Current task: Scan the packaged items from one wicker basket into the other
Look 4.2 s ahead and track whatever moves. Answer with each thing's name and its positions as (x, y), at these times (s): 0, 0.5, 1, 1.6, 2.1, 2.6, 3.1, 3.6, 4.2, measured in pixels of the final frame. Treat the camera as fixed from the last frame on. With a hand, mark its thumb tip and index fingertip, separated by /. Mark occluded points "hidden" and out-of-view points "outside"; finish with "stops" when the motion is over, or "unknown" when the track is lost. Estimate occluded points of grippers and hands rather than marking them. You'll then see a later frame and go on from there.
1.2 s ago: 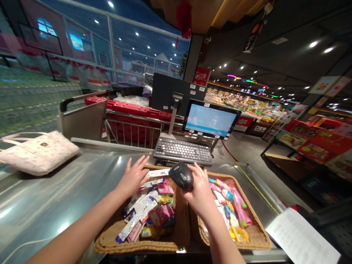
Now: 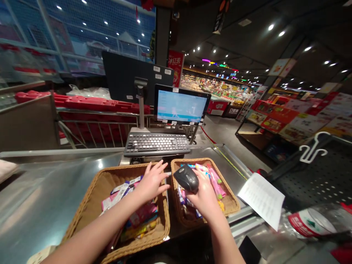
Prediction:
black handheld barcode scanner: (186, 178) (220, 173) (221, 168) (217, 167) (211, 161) (190, 155) (169, 164) (161, 168) (159, 173)
white stick packet with blue ends: hidden hidden hidden (195, 177) (188, 164) (167, 143) (150, 142) (142, 145) (135, 158)
left hand: (168, 185)/(170, 179) (200, 186)/(197, 183) (198, 187)/(198, 183) (188, 178)/(187, 177) (178, 164)/(178, 166) (157, 148)/(156, 146) (138, 148)/(139, 145) (129, 151)/(132, 147) (122, 164)/(124, 162)
right hand: (190, 189)/(185, 175) (221, 184)/(221, 170) (224, 178)/(223, 165) (219, 177)/(217, 163) (213, 171)/(213, 157) (193, 167)/(191, 151) (176, 176)/(170, 159) (168, 179)/(161, 164) (167, 185)/(159, 169)

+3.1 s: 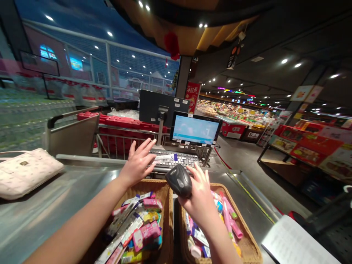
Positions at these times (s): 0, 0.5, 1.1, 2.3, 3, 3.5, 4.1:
black handheld barcode scanner: (179, 180) (172, 183) (169, 188) (160, 195) (178, 199) (221, 204) (236, 204)
white stick packet with blue ends: (165, 158) (160, 160) (153, 171) (148, 224) (144, 240) stops
left hand: (155, 162)/(156, 160) (148, 163)/(150, 161) (140, 175)/(141, 173) (131, 227)/(136, 224) (142, 228)/(146, 219) (191, 228)/(195, 218) (200, 242)/(201, 231)
right hand: (185, 194)/(181, 176) (177, 195)/(173, 179) (175, 202)/(170, 184) (166, 208)/(161, 193) (182, 214)/(177, 196) (224, 219)/(223, 197) (242, 220)/(236, 198)

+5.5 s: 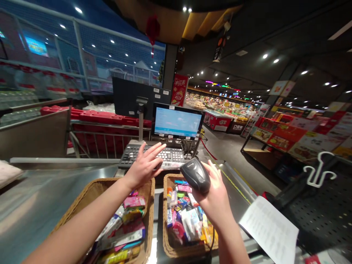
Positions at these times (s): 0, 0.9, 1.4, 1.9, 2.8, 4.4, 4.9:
black handheld barcode scanner: (195, 175) (158, 178) (144, 184) (138, 188) (135, 193) (201, 191) (214, 190)
white stick packet with blue ends: (172, 166) (150, 156) (141, 158) (136, 161) (126, 195) (127, 210) (127, 210)
left hand: (162, 167)/(162, 165) (129, 157)/(130, 155) (118, 160)/(120, 158) (110, 164)/(112, 161) (108, 200)/(108, 199) (183, 208)/(182, 209) (188, 217)/(189, 215)
right hand: (196, 186)/(195, 168) (162, 192)/(157, 174) (151, 198)/(144, 179) (144, 204)/(138, 183) (140, 208)/(134, 187) (204, 205)/(202, 185) (216, 203)/(214, 186)

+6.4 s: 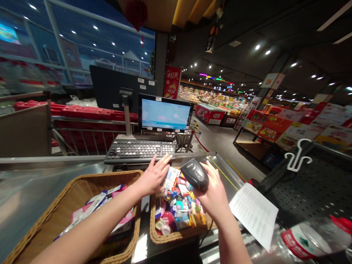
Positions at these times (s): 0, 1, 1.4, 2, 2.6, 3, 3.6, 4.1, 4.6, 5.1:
black handheld barcode scanner: (195, 175) (165, 175) (155, 177) (142, 179) (132, 183) (139, 185) (190, 183) (213, 182) (218, 181) (218, 181)
flat white snack pouch with red edge: (171, 179) (143, 158) (133, 160) (116, 184) (105, 211) (108, 215) (105, 215) stops
left hand: (166, 186)/(170, 168) (137, 166)/(140, 149) (128, 167)/(130, 151) (110, 193)/(112, 174) (98, 230)/(106, 199) (108, 221)/(111, 203) (153, 192)/(157, 183) (183, 187)/(192, 180) (198, 194)/(202, 194) (194, 191)/(196, 193)
right hand: (197, 187)/(195, 169) (171, 187)/(163, 171) (162, 189)/(155, 172) (146, 192)/(141, 177) (135, 198)/(132, 183) (142, 199)/(140, 182) (189, 195)/(191, 176) (212, 192)/(214, 177) (218, 192)/(221, 176) (219, 193)/(221, 177)

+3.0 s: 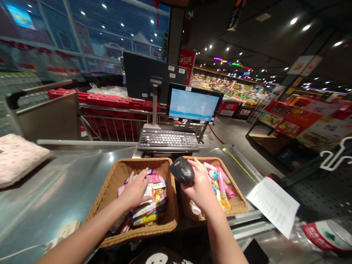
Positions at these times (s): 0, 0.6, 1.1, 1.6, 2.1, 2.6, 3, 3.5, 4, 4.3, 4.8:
black handheld barcode scanner: (182, 171) (228, 172) (250, 174) (252, 173) (253, 173) (244, 171) (230, 163) (211, 152) (187, 155) (180, 160) (176, 162)
pink candy tube with green end: hidden hidden hidden (225, 187) (225, 187) (210, 168) (198, 160) (178, 147) (156, 140) (151, 140) (147, 142)
left hand: (150, 197)/(149, 183) (186, 178)/(188, 170) (212, 176)/(221, 170) (225, 182)/(228, 183) (221, 180)/(222, 182) (204, 168)/(206, 167) (190, 160)/(189, 159) (171, 149)/(169, 147) (148, 143)/(147, 142) (141, 143)/(141, 142) (137, 145)/(137, 143)
right hand: (187, 183)/(182, 168) (228, 183)/(228, 167) (248, 183)/(250, 169) (252, 183)/(256, 169) (254, 184)/(256, 170) (243, 179)/(245, 165) (232, 173)/(231, 157) (214, 163)/(211, 147) (192, 168)/(186, 152) (187, 172)/(179, 156) (182, 173)/(174, 159)

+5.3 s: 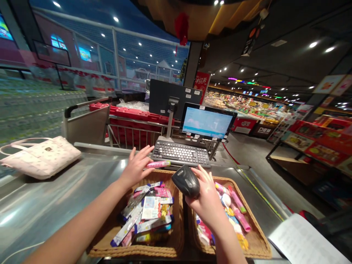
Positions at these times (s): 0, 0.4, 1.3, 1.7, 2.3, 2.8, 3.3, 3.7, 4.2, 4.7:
black handheld barcode scanner: (186, 181) (185, 185) (198, 196) (249, 198) (270, 203) (268, 201) (262, 189) (229, 178) (199, 180) (184, 182)
pink candy tube with green end: (158, 164) (158, 185) (164, 198) (164, 198) (164, 198) (164, 198) hidden hidden hidden hidden
white and pink egg-shaped candy: (226, 199) (226, 199) (226, 199) (226, 199) (226, 199) (229, 193) (218, 165) (195, 152) (173, 151) (162, 152)
left hand: (153, 167)/(152, 166) (153, 187)/(151, 186) (159, 197)/(161, 191) (204, 189)/(203, 190) (225, 196)/(224, 198) (226, 191)/(227, 195) (213, 166)/(212, 170) (188, 155)/(189, 159) (163, 154)/(165, 158) (152, 154)/(154, 159)
right hand: (191, 195)/(185, 178) (190, 199)/(184, 183) (205, 211)/(197, 190) (249, 210)/(251, 192) (268, 212)/(272, 196) (268, 211)/(271, 196) (259, 198)/(263, 181) (227, 189)/(228, 168) (202, 192)/(198, 174) (190, 194)/(183, 174)

